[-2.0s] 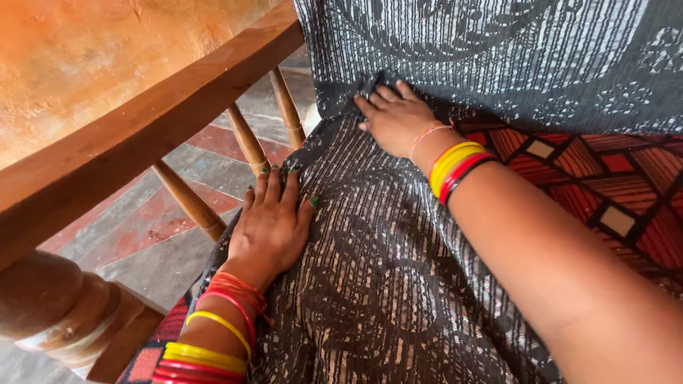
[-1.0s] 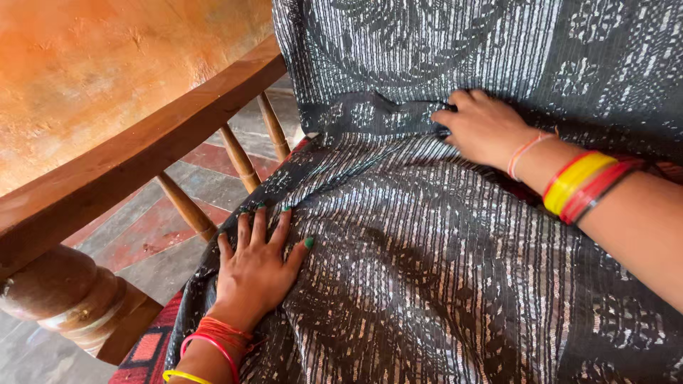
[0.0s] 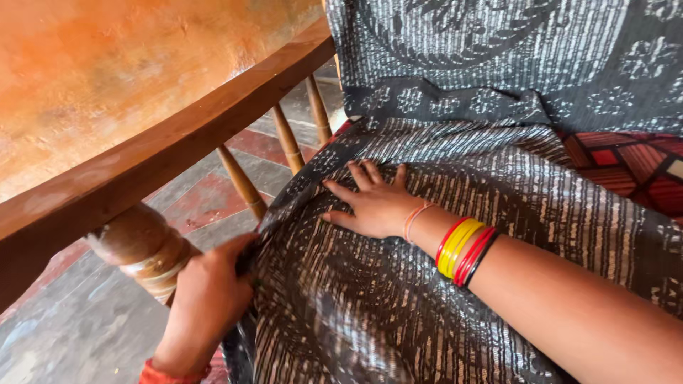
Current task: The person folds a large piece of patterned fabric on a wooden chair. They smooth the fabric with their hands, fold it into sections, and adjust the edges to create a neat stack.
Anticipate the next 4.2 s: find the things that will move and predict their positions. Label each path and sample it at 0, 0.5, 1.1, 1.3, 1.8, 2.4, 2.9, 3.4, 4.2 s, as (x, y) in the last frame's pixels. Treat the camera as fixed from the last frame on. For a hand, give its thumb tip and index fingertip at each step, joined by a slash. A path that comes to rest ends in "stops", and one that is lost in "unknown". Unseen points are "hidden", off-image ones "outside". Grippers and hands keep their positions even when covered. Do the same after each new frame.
dark grey cloth with white patterns: (480, 235) (469, 234) (460, 242) (455, 242) (446, 250) (446, 237) (468, 230) (472, 230) (469, 220)
left hand: (252, 273)/(251, 234) (224, 277)/(214, 245) (215, 299)/(231, 270) (192, 306)/(205, 282) (152, 342)/(176, 304) (246, 296)/(238, 264) (324, 209)/(302, 180) (346, 139)/(328, 134) (354, 97)/(337, 79)
right hand: (324, 216)/(326, 181) (284, 258)/(286, 216) (252, 290)/(256, 250) (253, 290)/(252, 250) (229, 343)/(243, 270) (266, 266)/(275, 265) (343, 191)/(345, 165) (360, 175)/(364, 155) (364, 175)/(366, 158)

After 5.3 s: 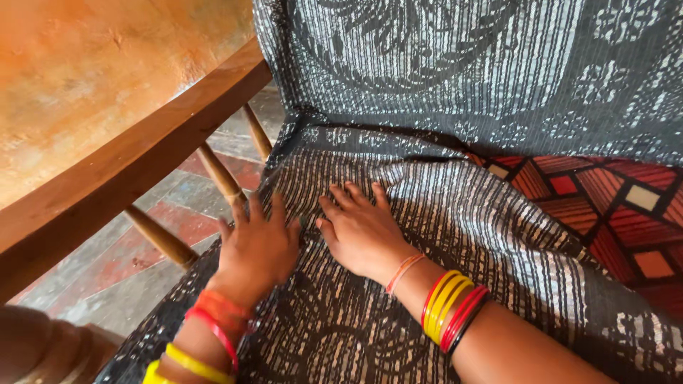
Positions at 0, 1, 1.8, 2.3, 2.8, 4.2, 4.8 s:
dark grey cloth with white patterns: (443, 288) (441, 322) (427, 325) (414, 359) outside outside (472, 363)
left hand: (298, 226)/(274, 194) (253, 259)/(251, 239) (263, 365)/(254, 315) outside/(241, 376) outside outside/(243, 365) outside/(245, 356)
right hand: (322, 225)/(326, 197) (297, 361)/(296, 285) (291, 366)/(280, 308) outside outside outside outside/(483, 382)

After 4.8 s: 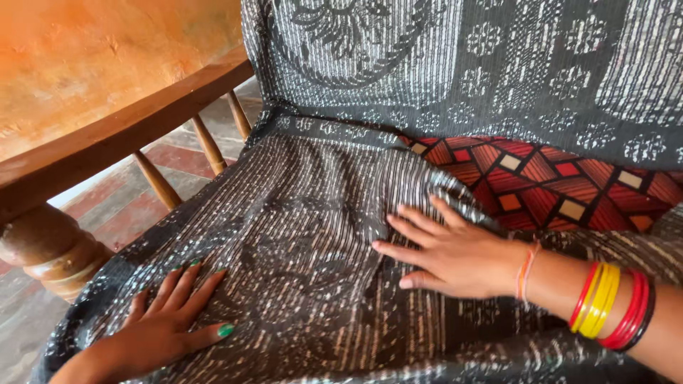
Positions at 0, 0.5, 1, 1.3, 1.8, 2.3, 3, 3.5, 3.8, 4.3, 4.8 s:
dark grey cloth with white patterns: (374, 256) (364, 266) (394, 260) (408, 268) (424, 254) (427, 260) (425, 252) (427, 250) (429, 249) (426, 243) (418, 239)
left hand: (222, 329)/(217, 275) (389, 262)/(352, 224) (391, 256)/(357, 220) (424, 217)/(394, 188) (456, 229)/(432, 195) (466, 236)/(441, 205) (468, 237)/(446, 203) (467, 239)/(445, 203) (468, 240)/(445, 205) (470, 241)/(445, 205) (451, 229)/(423, 197)
right hand: (392, 283)/(364, 241) (433, 238)/(409, 212) (499, 251)/(462, 237) (499, 253)/(466, 239) (602, 154)/(581, 142) (538, 201)/(533, 188) (599, 161)/(583, 148) (612, 161)/(565, 152) (551, 171)/(545, 150) (466, 188)/(458, 158) (446, 172)/(447, 147)

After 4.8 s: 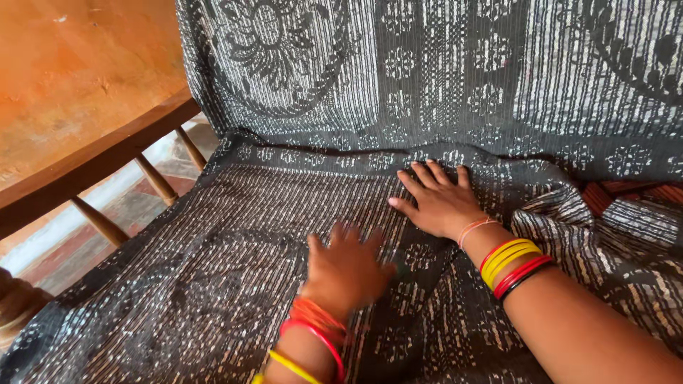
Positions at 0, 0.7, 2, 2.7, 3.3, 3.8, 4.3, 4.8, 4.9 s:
dark grey cloth with white patterns: (363, 272) (350, 264) (344, 252) (344, 242) (347, 249) (349, 249) (359, 259) (354, 275) (351, 269)
left hand: (390, 263)/(368, 227) (328, 222)/(314, 201) (295, 216)/(278, 201) (293, 215)/(276, 198) (289, 218)/(272, 200) (310, 219)/(289, 200) (335, 232)/(319, 204) (313, 268)/(302, 229) (312, 268)/(299, 232)
right hand: (393, 200)/(401, 171) (330, 187)/(342, 166) (254, 169)/(266, 151) (265, 168)/(279, 148) (383, 195)/(394, 161) (377, 193)/(393, 160) (377, 193)/(393, 162) (372, 192)/(388, 162) (369, 193)/(385, 163)

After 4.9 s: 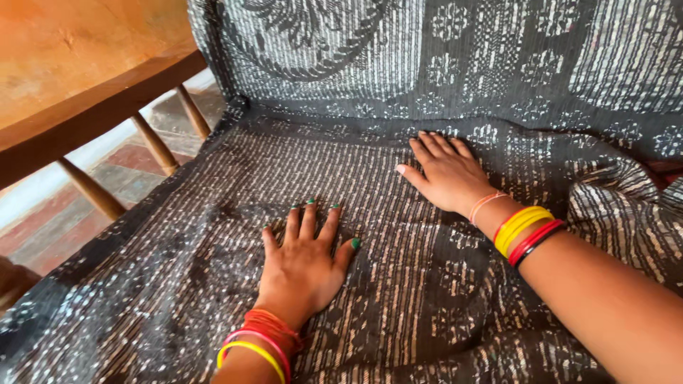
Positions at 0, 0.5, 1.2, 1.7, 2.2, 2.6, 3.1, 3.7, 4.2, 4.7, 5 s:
dark grey cloth with white patterns: (384, 245) (377, 256) (377, 270) (392, 278) (388, 284) (388, 300) (398, 325) (412, 330) (413, 339) outside outside
left hand: (349, 243)/(330, 205) (336, 244)/(323, 207) (300, 257)/(259, 229) (302, 272)/(270, 234) (303, 290)/(281, 247) (286, 344)/(276, 297) outside/(269, 343) outside/(312, 354) outside/(293, 368) outside outside
right hand: (402, 167)/(415, 137) (356, 242)/(354, 204) (327, 282)/(337, 236) (320, 316)/(328, 255) (326, 351)/(327, 279) (323, 357)/(321, 286) outside/(335, 323) outside/(332, 329) outside/(329, 334) outside/(333, 376) outside

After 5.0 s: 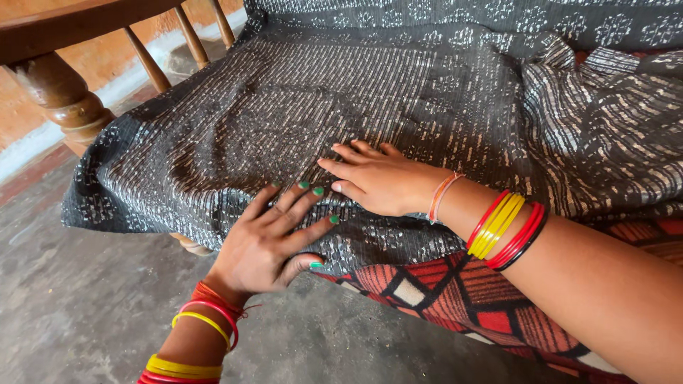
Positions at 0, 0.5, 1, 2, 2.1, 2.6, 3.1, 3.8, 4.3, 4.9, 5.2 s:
dark grey cloth with white patterns: (390, 133) (391, 140) (385, 135) (377, 133) (379, 136) (376, 138) (385, 134) (384, 133) stops
left hand: (318, 259)/(327, 220) (286, 316)/(300, 274) (214, 199)/(178, 177) (211, 186)/(194, 161) (205, 177)/(180, 154) (200, 165)/(184, 141) (175, 139)/(158, 135) (211, 126)/(203, 112) (220, 119)/(200, 101) (229, 108)/(211, 92) (217, 106)/(187, 97)
right hand: (337, 189)/(322, 162) (313, 207)/(300, 171) (303, 270)/(269, 219) (238, 247)/(222, 182) (245, 245)/(220, 184) (226, 219)/(223, 180) (242, 200)/(239, 164) (245, 201)/(241, 164) (243, 189)/(246, 146) (254, 168)/(261, 137) (256, 167)/(263, 137)

